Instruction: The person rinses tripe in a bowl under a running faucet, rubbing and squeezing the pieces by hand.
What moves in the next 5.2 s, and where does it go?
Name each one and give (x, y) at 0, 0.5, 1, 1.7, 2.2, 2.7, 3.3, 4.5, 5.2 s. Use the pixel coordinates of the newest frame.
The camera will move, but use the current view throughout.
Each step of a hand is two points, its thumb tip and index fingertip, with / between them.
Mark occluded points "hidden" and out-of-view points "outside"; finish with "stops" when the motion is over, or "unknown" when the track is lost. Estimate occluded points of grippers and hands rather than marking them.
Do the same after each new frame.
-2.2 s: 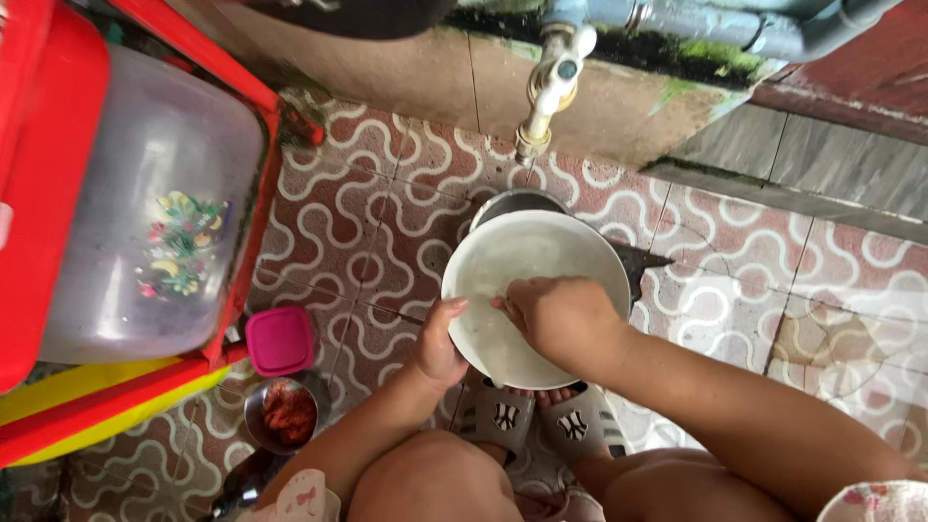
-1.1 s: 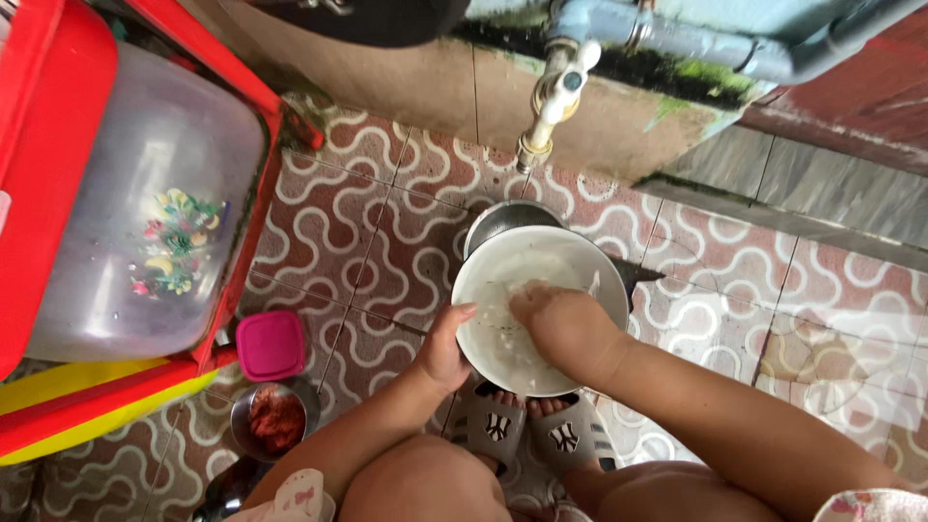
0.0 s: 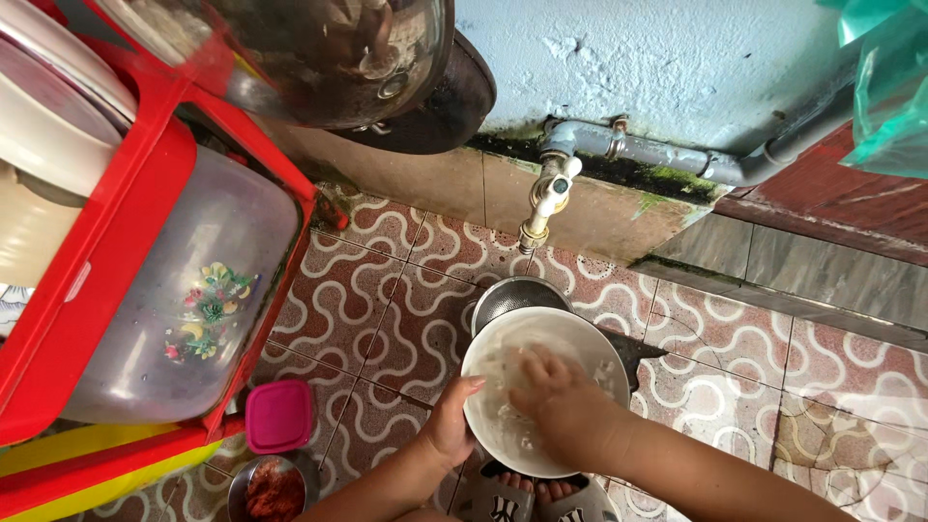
white enamel bowl: (545, 391) (545, 391) (545, 391) (543, 380) (541, 377) (540, 376) (539, 375) stops
white tripe pieces: (522, 391) (523, 393) (524, 394) (524, 379) (525, 376) (524, 367) (517, 373) (520, 368) (519, 363)
left hand: (482, 385)/(511, 377) (479, 384)/(512, 376) (481, 382)/(511, 370) (487, 372)/(512, 360) (484, 369)/(505, 360) (483, 373)/(504, 360) (483, 375)/(505, 358) (479, 376)/(501, 358) (476, 371)/(498, 354)
right hand: (530, 434)/(510, 403) (542, 399)/(538, 394) (549, 397)/(524, 360) (529, 384)/(533, 388) (513, 418)/(514, 369) (527, 376)/(524, 379) (516, 367)/(518, 361) (530, 369)/(532, 370) (536, 371)/(521, 351)

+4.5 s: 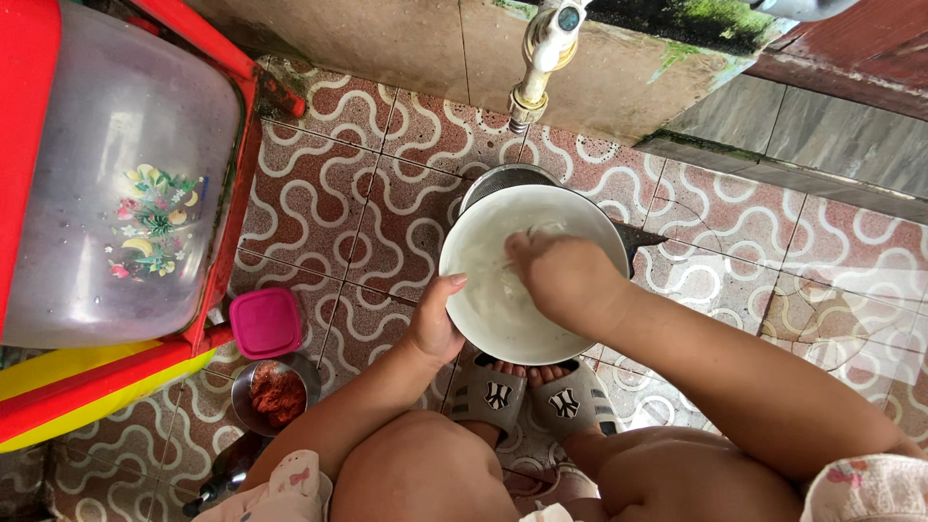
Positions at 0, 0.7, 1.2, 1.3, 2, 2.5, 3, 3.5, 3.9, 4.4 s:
white tripe pieces: (515, 268) (514, 264) (526, 273) (521, 275) (537, 274) (537, 263) (537, 265) (541, 268) stops
left hand: (468, 281)/(492, 259) (465, 276)/(489, 254) (470, 275)/(494, 253) (471, 272)/(497, 250) (464, 275)/(490, 249) (456, 267)/(487, 241) (434, 254)/(486, 229) stops
right hand: (526, 269)/(529, 270) (534, 272)/(516, 250) (501, 283)/(522, 264) (492, 304)/(515, 256) (665, 190)/(595, 223) (615, 226)/(558, 235) (633, 220)/(569, 232) (634, 223)/(573, 236) (638, 220)/(574, 232) (643, 217)/(577, 229)

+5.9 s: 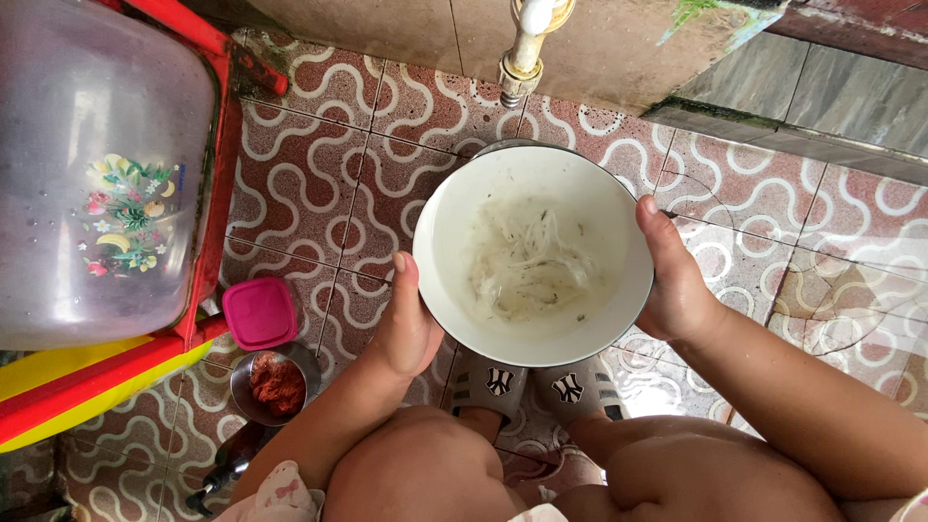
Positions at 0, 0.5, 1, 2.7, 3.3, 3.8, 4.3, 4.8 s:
white enamel bowl: (532, 257) (534, 256) (533, 256) (512, 180) (501, 164) (517, 164) (513, 176) (513, 177)
white tripe pieces: (534, 262) (535, 262) (536, 263) (513, 191) (518, 182) (540, 165) (536, 199) (532, 179)
white faucet handle: (538, 10) (538, 10) (538, 10) hidden (577, 1) stops
right hand: (649, 197)/(564, 214) (651, 196)/(566, 214) (649, 197)/(565, 214) (577, 198)/(567, 165) (569, 186)/(563, 157) (580, 183)/(575, 151) (575, 193)/(570, 158) (577, 198)/(571, 164)

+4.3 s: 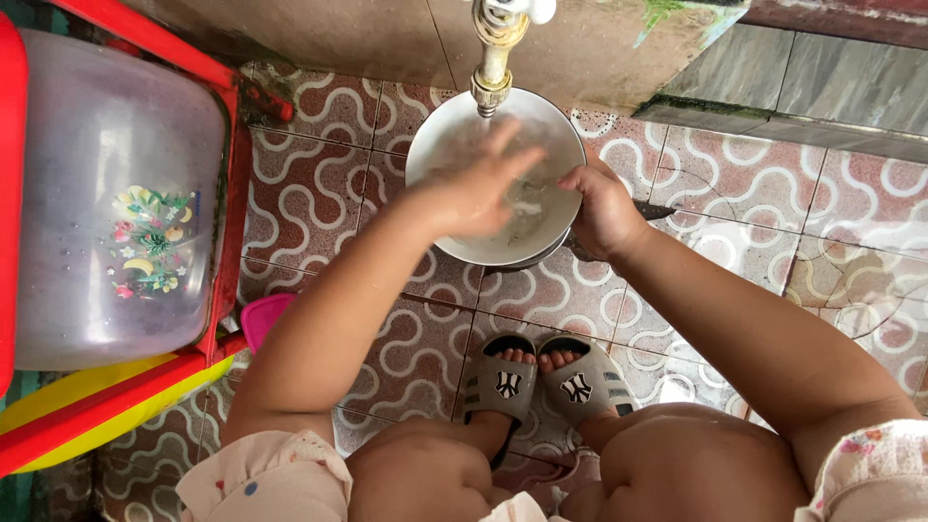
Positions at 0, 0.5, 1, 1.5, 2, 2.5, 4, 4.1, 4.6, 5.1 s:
white enamel bowl: (496, 177) (499, 178) (497, 177) (502, 180) (505, 182) (504, 183) (522, 191) (524, 195) (541, 202) (554, 221)
white tripe pieces: (519, 197) (515, 178) (522, 176) (518, 200) (522, 168) (531, 167) (522, 187) (528, 189) (533, 201) (536, 218)
left hand: (505, 207)/(530, 166) (499, 187)/(518, 170) (506, 179)/(535, 162) (485, 224)/(532, 189) (506, 177)/(496, 194) (518, 184)/(495, 205) (509, 61)/(504, 54) (497, 64)/(489, 59) (423, 228)/(459, 208) (442, 270)/(462, 231)
right hand: (556, 188)/(550, 155) (560, 193)/(553, 162) (558, 192)/(549, 155) (561, 197)/(549, 154) (566, 198)/(557, 160) (564, 197)/(555, 161) (593, 211)/(570, 161) (597, 213)/(575, 165) (616, 224)/(600, 167) (632, 249)/(614, 185)

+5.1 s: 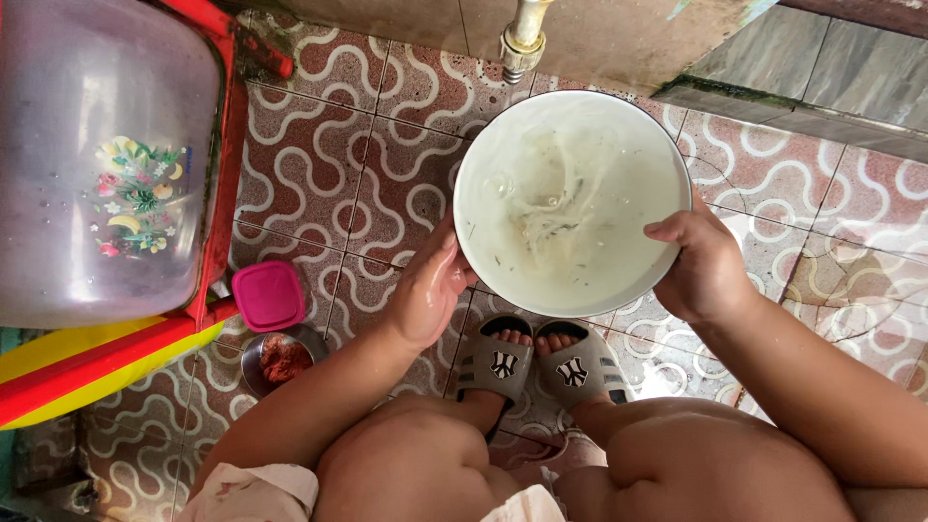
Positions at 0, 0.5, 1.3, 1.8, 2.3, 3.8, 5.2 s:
white enamel bowl: (573, 204) (567, 213) (564, 216) (563, 217) (561, 220) stops
white tripe pieces: (554, 200) (545, 206) (544, 208) (545, 212) (545, 214) (545, 217) (544, 225)
left hand: (450, 249)/(472, 209) (442, 260)/(461, 216) (437, 258)/(457, 216) (437, 254)/(457, 215) (433, 255)/(451, 219) (427, 250)/(449, 210) (424, 251)/(453, 228)
right hand: (655, 238)/(639, 169) (651, 246)/(638, 181) (646, 236)/(629, 182) (646, 233)/(626, 182) (646, 231)/(622, 187) (657, 218)/(616, 190) (672, 215)/(621, 193)

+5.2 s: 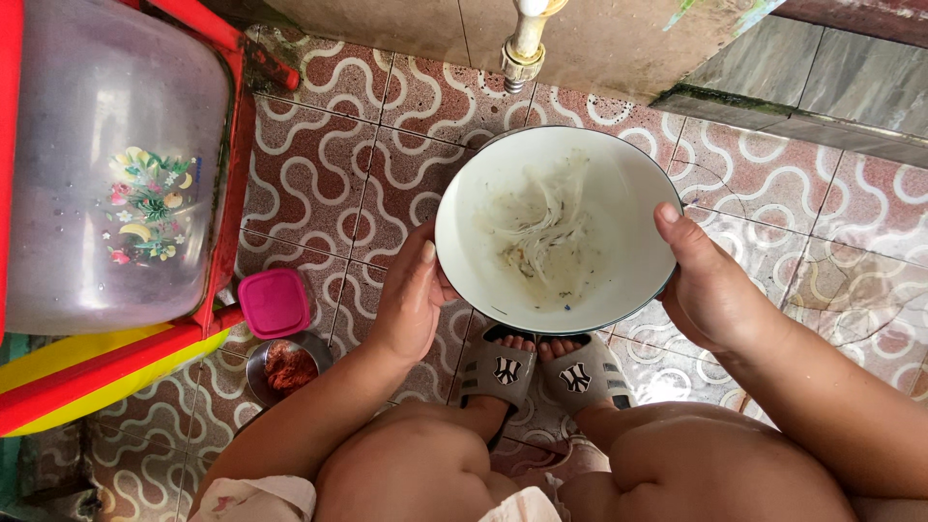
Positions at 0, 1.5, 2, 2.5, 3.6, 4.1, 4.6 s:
white enamel bowl: (558, 229) (556, 231) (536, 182) (516, 154) (507, 152) (506, 159) (507, 161)
white tripe pieces: (544, 229) (543, 231) (530, 182) (508, 157) (520, 151) (522, 162) (527, 149)
left hand: (428, 254)/(456, 233) (426, 255)/(453, 239) (455, 117)/(460, 46) unknown
right hand: (668, 218)/(619, 197) (672, 214)/(623, 219) (610, 227)/(599, 156) (586, 197)/(575, 132) (572, 188)/(570, 129) (570, 195)/(567, 139) (572, 197)/(565, 139)

